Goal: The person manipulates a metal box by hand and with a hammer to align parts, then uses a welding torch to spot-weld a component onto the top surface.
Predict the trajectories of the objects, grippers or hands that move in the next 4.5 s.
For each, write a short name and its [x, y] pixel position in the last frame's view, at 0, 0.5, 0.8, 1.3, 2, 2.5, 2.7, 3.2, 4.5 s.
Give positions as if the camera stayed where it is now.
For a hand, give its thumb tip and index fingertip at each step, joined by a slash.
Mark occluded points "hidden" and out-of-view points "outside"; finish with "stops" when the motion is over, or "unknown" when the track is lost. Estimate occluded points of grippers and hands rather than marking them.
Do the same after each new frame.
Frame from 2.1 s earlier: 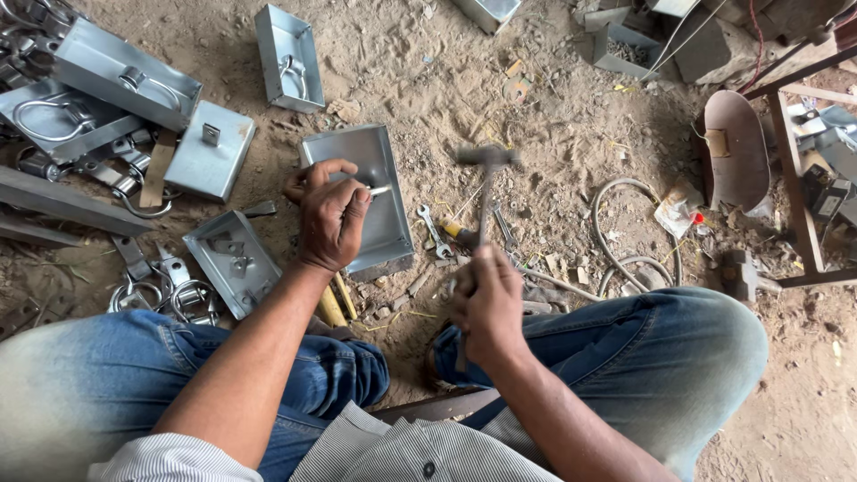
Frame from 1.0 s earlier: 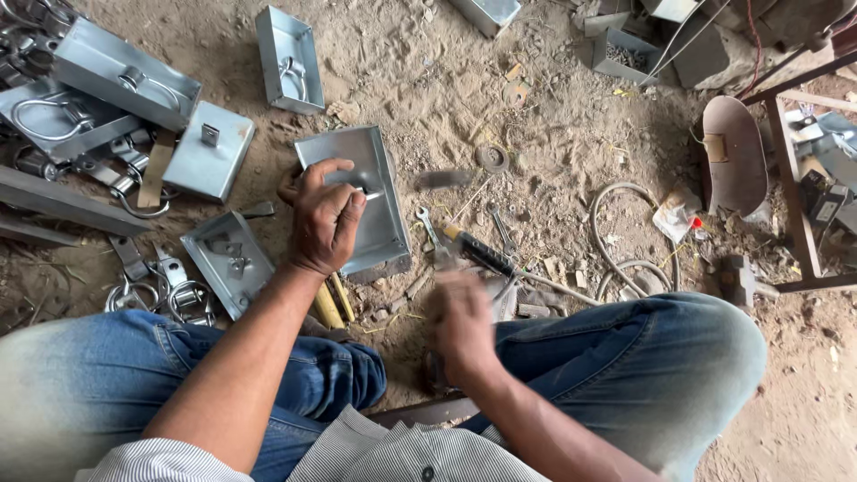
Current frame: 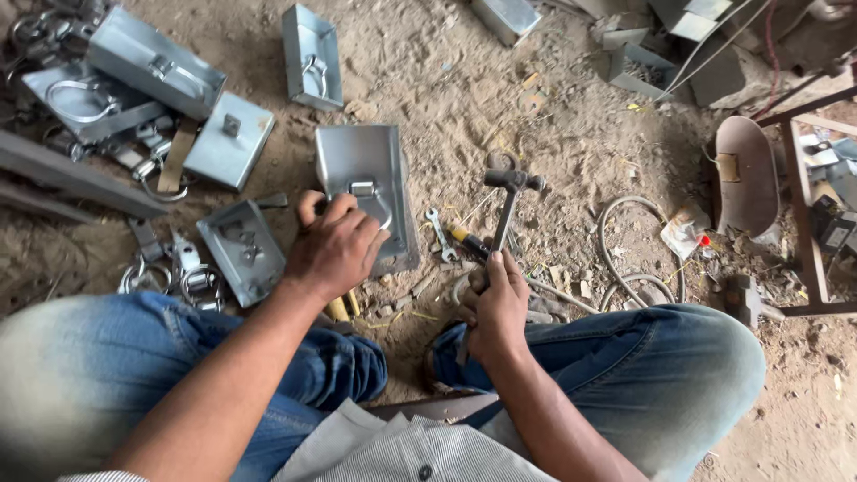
galvanized metal box with ring latch: [362, 194] [353, 196] [355, 196] [362, 209] [368, 212] [371, 218] [372, 219] [364, 225] [349, 216]
ball-peen hammer: [503, 228] [484, 228] [486, 233] [481, 236] [470, 241] [468, 238] [467, 239] [443, 252] [437, 255]
left hand: [385, 234]/[372, 239] [358, 259]/[352, 252] [355, 259]/[354, 256] [390, 273]/[378, 248] [355, 178]/[336, 145] [355, 166]/[351, 140] [357, 171]/[361, 145] [355, 163]/[351, 166] [360, 269]/[356, 267]
right hand: [495, 255]/[486, 256] [477, 261]/[468, 247] [479, 263]/[468, 249] [461, 266]/[462, 252] [440, 274]/[458, 249] [440, 274]/[460, 252] [441, 272]/[458, 251] [407, 289]/[434, 268] [403, 287]/[443, 271]

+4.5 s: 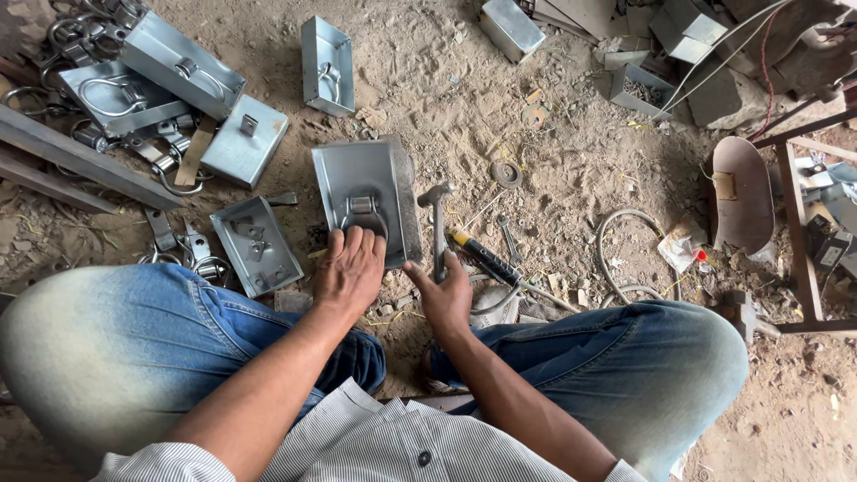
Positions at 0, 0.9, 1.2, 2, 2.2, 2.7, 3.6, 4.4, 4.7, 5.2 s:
galvanized metal box with ring latch: [359, 204] [368, 176] [369, 177] [362, 179] [354, 182] [363, 189] [384, 201] [380, 196] stops
ball-peen hammer: [439, 244] [494, 134] [434, 148] [468, 130] [395, 157] [406, 165] [401, 158] [390, 152] [390, 146] [466, 104]
left hand: [367, 253]/[363, 252] [299, 151]/[333, 149] [293, 157]/[326, 163] [290, 158]/[320, 176] [278, 162]/[311, 173] [286, 175]/[316, 186] [314, 187]/[342, 184] stops
right hand: [406, 270]/[445, 260] [528, 202]/[520, 178] [482, 215]/[474, 209] [484, 210]/[471, 206] [463, 243]/[457, 234] [461, 235]/[461, 222] [452, 223]/[449, 205] [450, 218]/[451, 199] [448, 220]/[450, 201] [527, 173]/[523, 173]

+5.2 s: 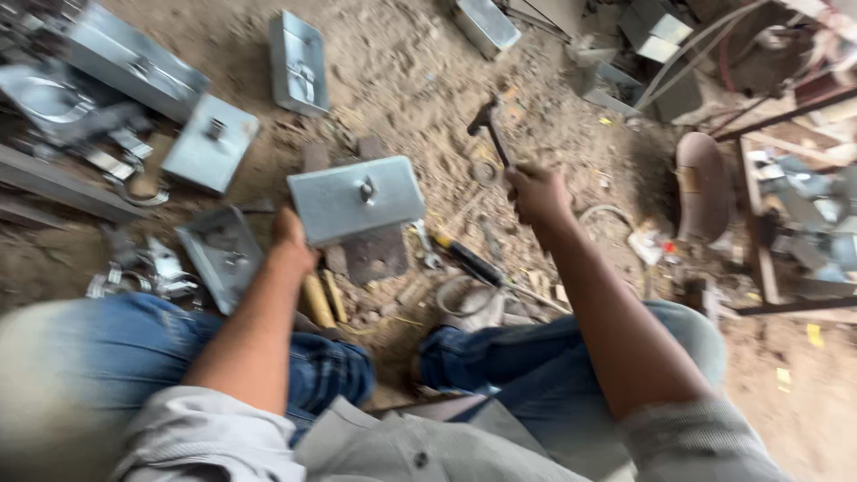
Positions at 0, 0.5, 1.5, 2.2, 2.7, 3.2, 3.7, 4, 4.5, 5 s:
galvanized metal box with ring latch: [355, 199] [347, 198] [364, 190] [298, 149] [343, 179] [344, 174] [329, 160] [326, 158] [338, 159] [337, 159]
ball-peen hammer: [501, 150] [528, 229] [505, 295] [505, 295] [532, 266] [524, 262] [542, 111] [450, 176] [421, 206] [443, 189]
left hand: [292, 188]/[315, 188] [277, 189]/[302, 183] [287, 169]/[321, 176] [260, 86]/[280, 154] [316, 144]/[334, 173] [306, 150]/[332, 164] [294, 138]/[326, 150] [301, 144]/[329, 162] [315, 145]/[319, 188] [321, 146]/[318, 193]
right hand: [511, 174]/[507, 173] [542, 242]/[544, 227] [488, 242]/[487, 229] [493, 183]/[495, 180] [512, 231]/[515, 238] [516, 241]/[519, 245] [549, 116]/[538, 135] [463, 183]/[463, 219] [439, 212]/[445, 233] [449, 203]/[443, 196]

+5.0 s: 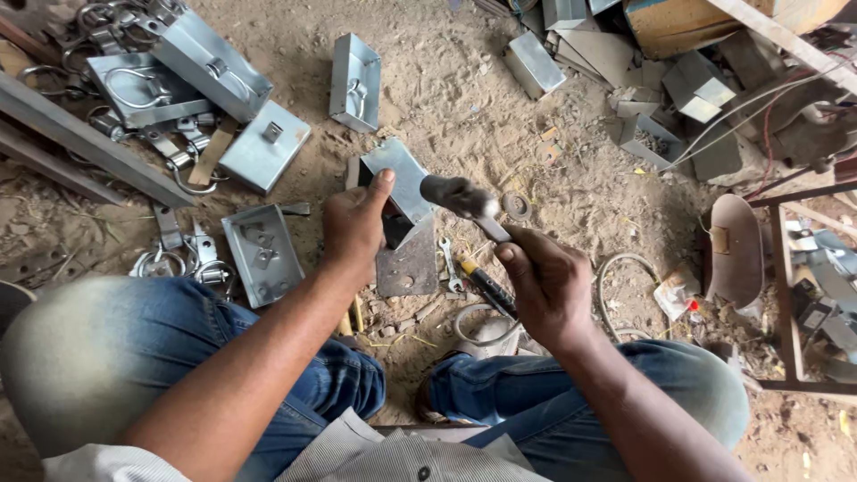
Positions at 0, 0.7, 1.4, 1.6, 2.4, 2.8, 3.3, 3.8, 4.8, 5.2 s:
galvanized metal box with ring latch: [398, 189] [406, 191] [407, 195] [408, 193] [405, 193] [404, 216] [395, 238] [394, 240] [409, 169] [389, 173]
ball-peen hammer: [498, 232] [504, 224] [508, 229] [511, 219] [510, 216] [538, 205] [506, 252] [540, 236] [531, 215] [481, 236]
left hand: [386, 175]/[376, 217] [390, 175]/[394, 212] [392, 177]/[393, 211] [392, 177]/[391, 215] [412, 193]/[412, 196] [405, 183]/[401, 203] [412, 211]/[395, 228] [415, 219]/[384, 237] [414, 222]/[407, 221] [408, 238]/[399, 231]
right hand: [504, 246]/[497, 238] [507, 245]/[502, 225] [518, 239]/[508, 226] [521, 242]/[518, 218] [522, 234]/[519, 218] [545, 230]/[534, 213] [519, 262]/[512, 280] [540, 249]/[530, 275] [533, 231]/[521, 260] [490, 250]/[486, 274]

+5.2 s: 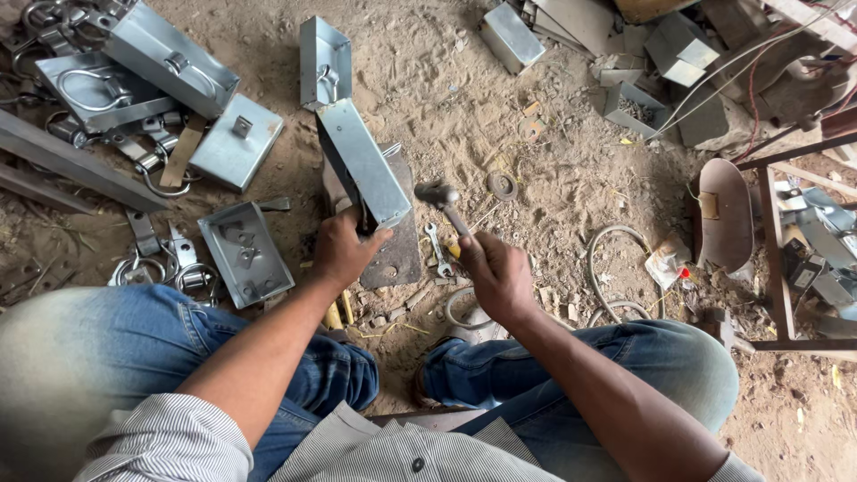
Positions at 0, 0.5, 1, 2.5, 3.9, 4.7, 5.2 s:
galvanized metal box with ring latch: [362, 166] [361, 168] [364, 171] [360, 166] [389, 225] [355, 230] [359, 222]
ball-peen hammer: [459, 225] [474, 220] [450, 237] [450, 230] [476, 235] [444, 245] [458, 225]
left hand: [387, 232]/[378, 226] [390, 235]/[379, 229] [394, 235]/[370, 240] [386, 236]/[365, 238] [423, 268]/[414, 243] [385, 214]/[378, 203] [388, 210]/[380, 199]
right hand: [469, 239]/[467, 264] [477, 234]/[472, 259] [458, 243]/[458, 266] [457, 240]/[458, 266] [464, 218]/[461, 235] [456, 253]/[454, 274] [460, 237]/[461, 258]

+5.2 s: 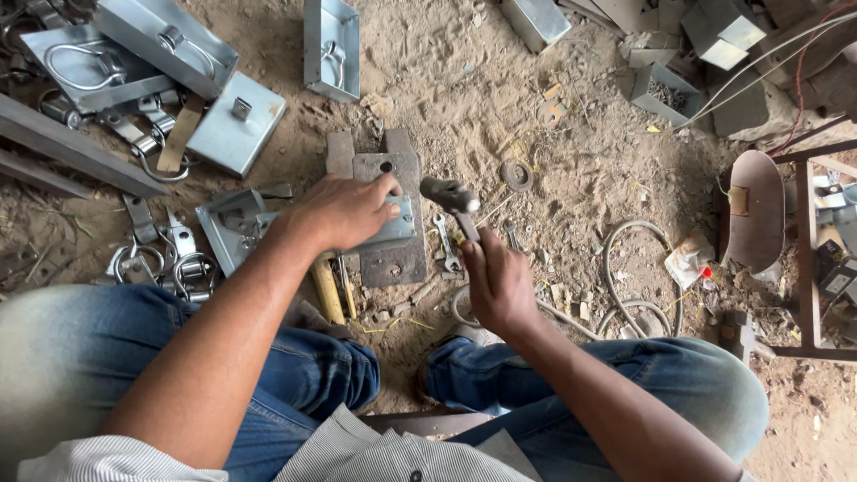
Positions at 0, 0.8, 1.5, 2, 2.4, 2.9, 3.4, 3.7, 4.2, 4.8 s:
galvanized metal box with ring latch: [364, 224] [356, 229] [354, 195] [349, 180] [350, 178] [349, 176] [347, 175] [347, 177] [345, 179] [381, 193]
ball-peen hammer: [469, 228] [448, 222] [482, 205] [480, 212] [480, 209] [455, 228] [466, 229] [455, 248] [445, 244] [458, 217]
left hand: [395, 212]/[387, 198] [396, 218]/[380, 162] [308, 149]/[321, 152] [344, 168]/[316, 164] [344, 169]/[318, 161] [343, 164]/[314, 160] [341, 165]/[314, 159] [341, 164]/[312, 157] [341, 164]/[315, 156] [361, 178]/[349, 169]
right hand: [470, 242]/[471, 262] [453, 232]/[457, 254] [484, 218]/[485, 248] [485, 224]/[478, 248] [481, 221]/[478, 246] [460, 239]/[462, 261] [465, 241]/[467, 261] [460, 257]/[463, 273] [450, 250]/[457, 270] [420, 238]/[443, 223]

